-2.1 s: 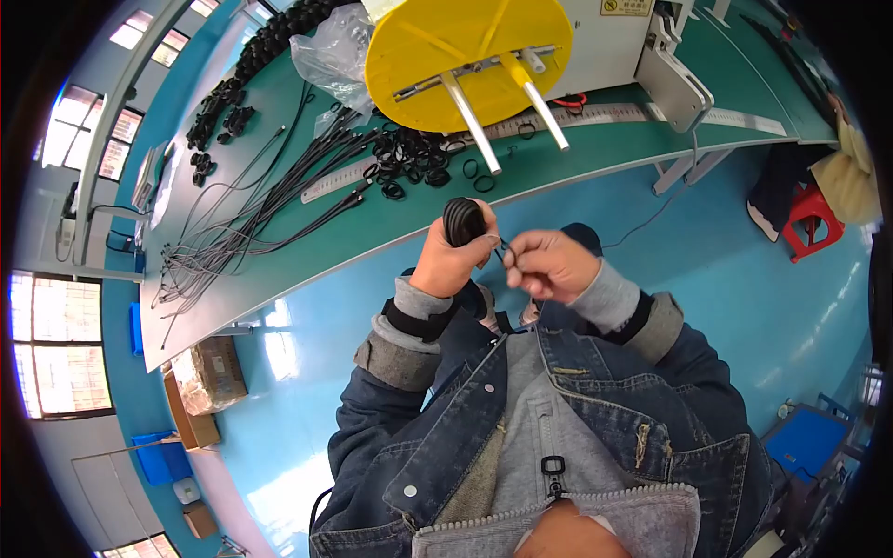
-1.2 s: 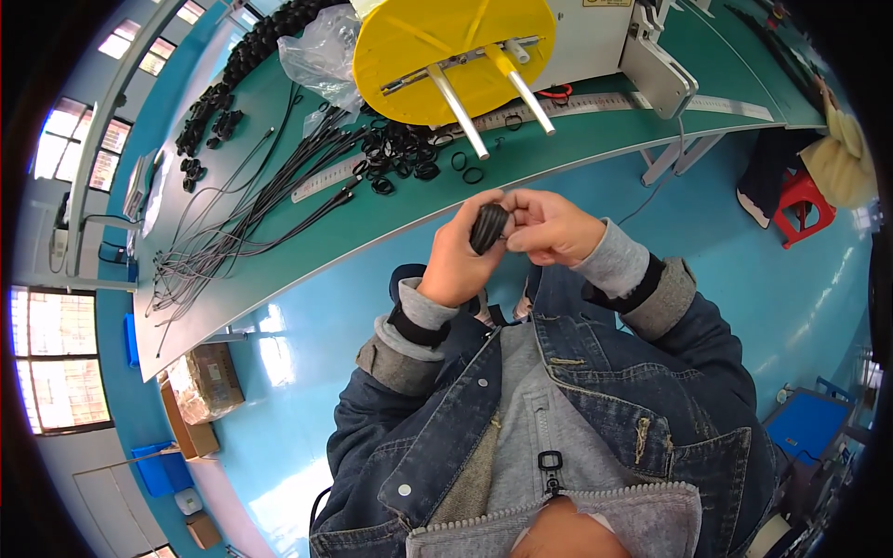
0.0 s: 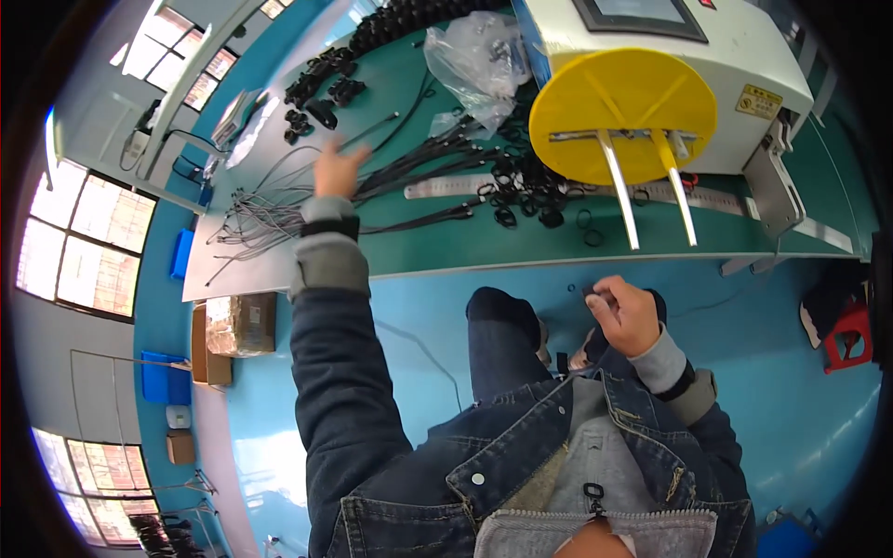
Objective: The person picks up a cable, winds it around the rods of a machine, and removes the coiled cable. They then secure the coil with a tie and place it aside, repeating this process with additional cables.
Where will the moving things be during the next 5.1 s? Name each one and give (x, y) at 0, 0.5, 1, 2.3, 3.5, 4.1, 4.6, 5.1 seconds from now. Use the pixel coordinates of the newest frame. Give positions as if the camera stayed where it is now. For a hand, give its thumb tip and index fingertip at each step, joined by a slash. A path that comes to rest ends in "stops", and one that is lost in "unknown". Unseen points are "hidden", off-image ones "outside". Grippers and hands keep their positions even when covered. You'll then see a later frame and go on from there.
black cable: hidden (383, 226) (505, 278) (592, 155) (655, 170) (648, 171) (655, 193) (653, 198)
left hand: (362, 142)/(348, 141) (399, 202)/(398, 194) (606, 302)/(620, 289) (583, 167)/(579, 148) (656, 204)/(657, 191) (651, 196)/(632, 137) (659, 212)/(648, 195) (662, 207)/(653, 172)
right hand: (592, 298)/(601, 291) (593, 305)/(599, 300) (682, 290)/(694, 268) unknown

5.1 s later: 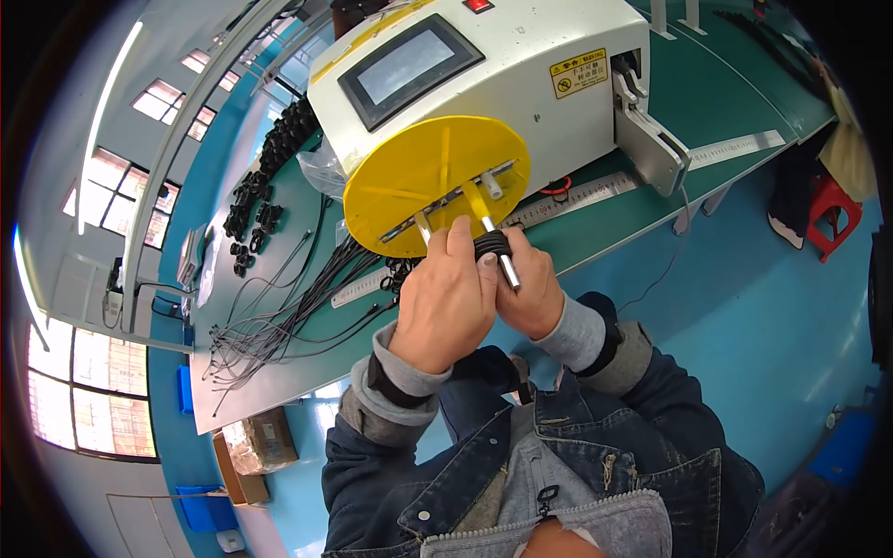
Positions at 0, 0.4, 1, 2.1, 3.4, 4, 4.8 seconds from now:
black cable: (486, 247) (489, 240) (488, 329) (491, 330) (499, 335) (492, 345) (497, 347)
black elastic tie: hidden hidden hidden (527, 218) (514, 330) (502, 340) hidden
left hand: (488, 256)/(470, 228) (491, 255)/(472, 256) (497, 341)/(508, 324) (518, 345)/(506, 329) (519, 346)/(506, 336) (531, 355)/(496, 298) (493, 361)/(519, 328)
right hand: (485, 256)/(494, 241) (489, 251)/(495, 245) (490, 312)/(495, 306) (528, 225)/(533, 216) (515, 360)/(503, 315) (503, 358)/(497, 331) (529, 317)/(527, 317)

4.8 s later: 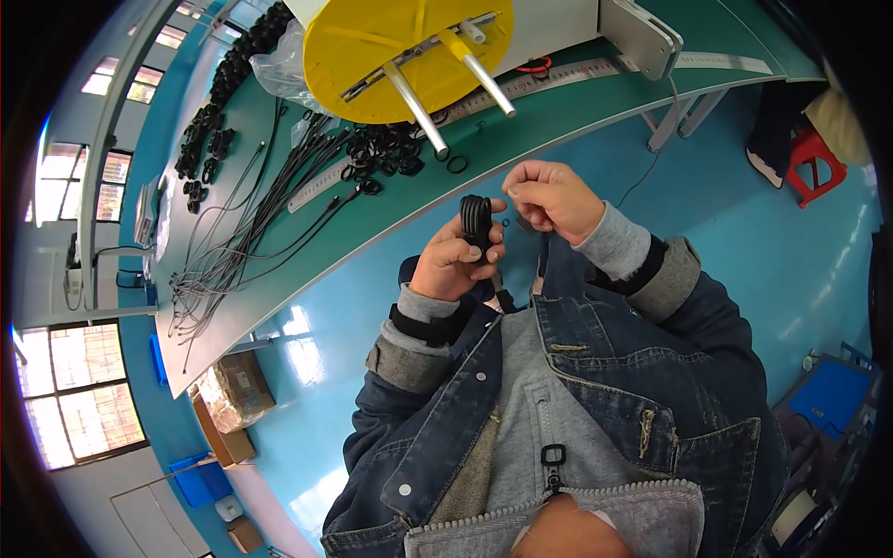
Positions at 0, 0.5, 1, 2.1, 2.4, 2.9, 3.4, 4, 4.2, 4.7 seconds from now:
black cable: (476, 226) (499, 230) (263, 168) hidden hidden hidden hidden hidden hidden hidden
black cable: hidden hidden hidden (351, 265) (345, 222) (386, 102) (376, 98) (428, 81) (431, 85) (449, 79)
left hand: (474, 238)/(499, 206) (533, 258)/(517, 222) (298, 203)/(301, 196) (476, 239)/(470, 221) (451, 163)/(449, 145) (402, 95)/(400, 88) (380, 107)/(376, 96) (391, 128)/(380, 111) (411, 131)/(399, 113) (458, 111)/(443, 99)
right hand: (510, 191)/(507, 192) (476, 248)/(503, 222) (472, 234)/(487, 222) (531, 189)/(510, 172) (564, 123)/(551, 94) (485, 66)/(487, 53) (533, 113)/(538, 110) (547, 154)/(547, 155) (541, 154)/(540, 156) (500, 114)/(502, 85)

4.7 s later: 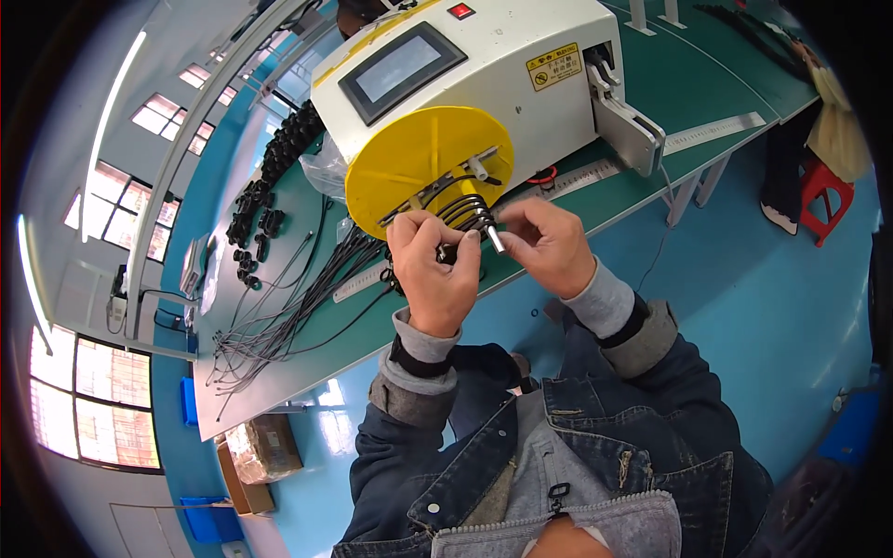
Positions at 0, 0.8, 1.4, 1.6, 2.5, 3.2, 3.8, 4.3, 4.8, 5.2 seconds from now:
black cable: (462, 212) (462, 214) (477, 217) (480, 226) (498, 341) (482, 342) (451, 324) (467, 330) (506, 337) (473, 339)
black elastic tie: (475, 274) (475, 274) (475, 274) (475, 274) (475, 274) (475, 274) (474, 325) (504, 339) (509, 357) hidden
left hand: (469, 240)/(457, 231) (456, 230)/(429, 196) (476, 231)/(467, 217) (481, 241)/(472, 230) (508, 341)/(511, 351) (502, 358)/(502, 354) (470, 328)/(472, 322) (490, 340)/(486, 333) (524, 352)/(517, 330) (457, 334)/(495, 308)
right hand: (504, 238)/(505, 213) (482, 239)/(484, 169) (474, 231)/(480, 213) (479, 240)/(484, 226) (500, 328)/(501, 318) (491, 334)/(485, 319) (481, 323)/(484, 333) (513, 342)/(501, 340) (512, 353)/(484, 321) (526, 328)/(519, 323)

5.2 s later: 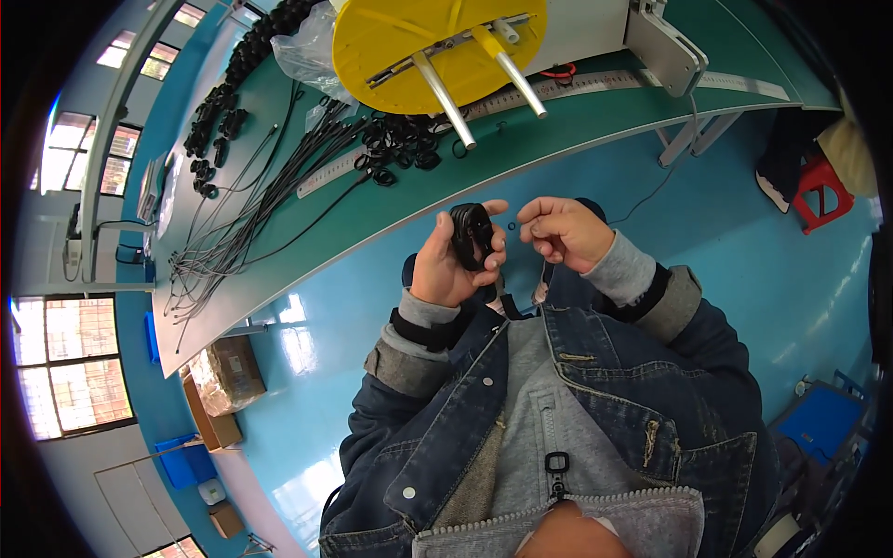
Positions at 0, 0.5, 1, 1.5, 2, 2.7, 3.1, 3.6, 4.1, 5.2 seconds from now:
black cable: (472, 234) (491, 243) (498, 250) (479, 241) hidden hidden hidden hidden hidden hidden
black cable: hidden hidden hidden hidden hidden (269, 187) (264, 200) (183, 185) (302, 219) (409, 91)
left hand: (455, 225)/(498, 201) (483, 262)/(514, 242) (518, 274)/(504, 215) (487, 256)/(478, 251) (286, 192)/(268, 191) (292, 189)/(283, 193) (278, 194)/(275, 196) (187, 184)/(195, 174) (305, 234)/(312, 211) (427, 93)/(424, 89)
right hand: (530, 230)/(521, 224) (513, 213)/(513, 214) (482, 239)/(495, 231) (471, 234)/(480, 228) (485, 246)/(494, 243) (499, 251)/(506, 248) (508, 250)/(514, 247) (508, 243)/(510, 237) (575, 161)/(578, 104) (527, 76)/(528, 62)

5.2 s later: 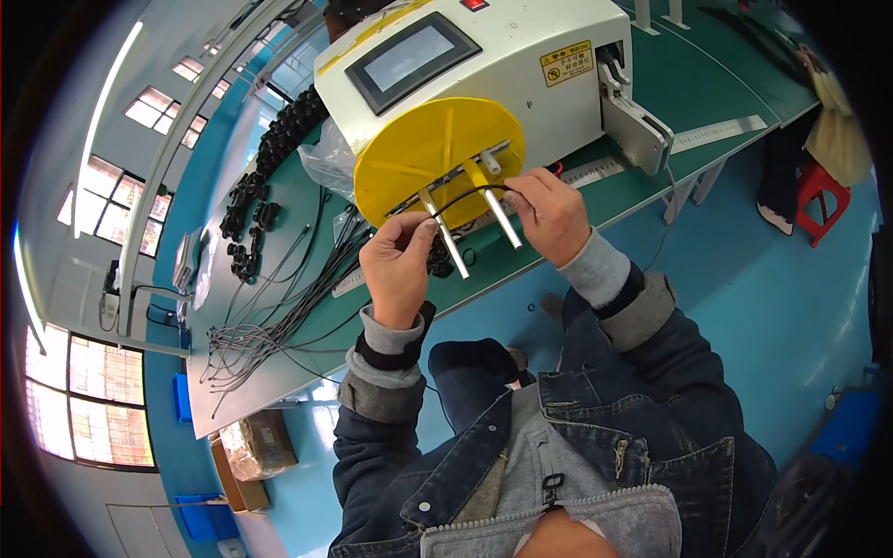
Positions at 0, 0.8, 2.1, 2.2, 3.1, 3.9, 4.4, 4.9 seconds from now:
black cable: (419, 223) (421, 219) (464, 204) (471, 207) (474, 215) (491, 213) (509, 303) (498, 317)
left hand: (433, 225)/(431, 220) (430, 219)/(430, 210) (452, 248)/(445, 232) (463, 244)/(457, 232) (469, 238)/(432, 196) (484, 230)/(471, 227) (511, 304)/(510, 284) (505, 308)/(515, 312)
right hand: (513, 196)/(512, 185) (536, 220)/(543, 218) (540, 257)/(545, 258) (529, 248)/(534, 248) (493, 235)/(498, 161) (491, 226)/(504, 207) (516, 280)/(519, 266) (500, 295)/(508, 287)

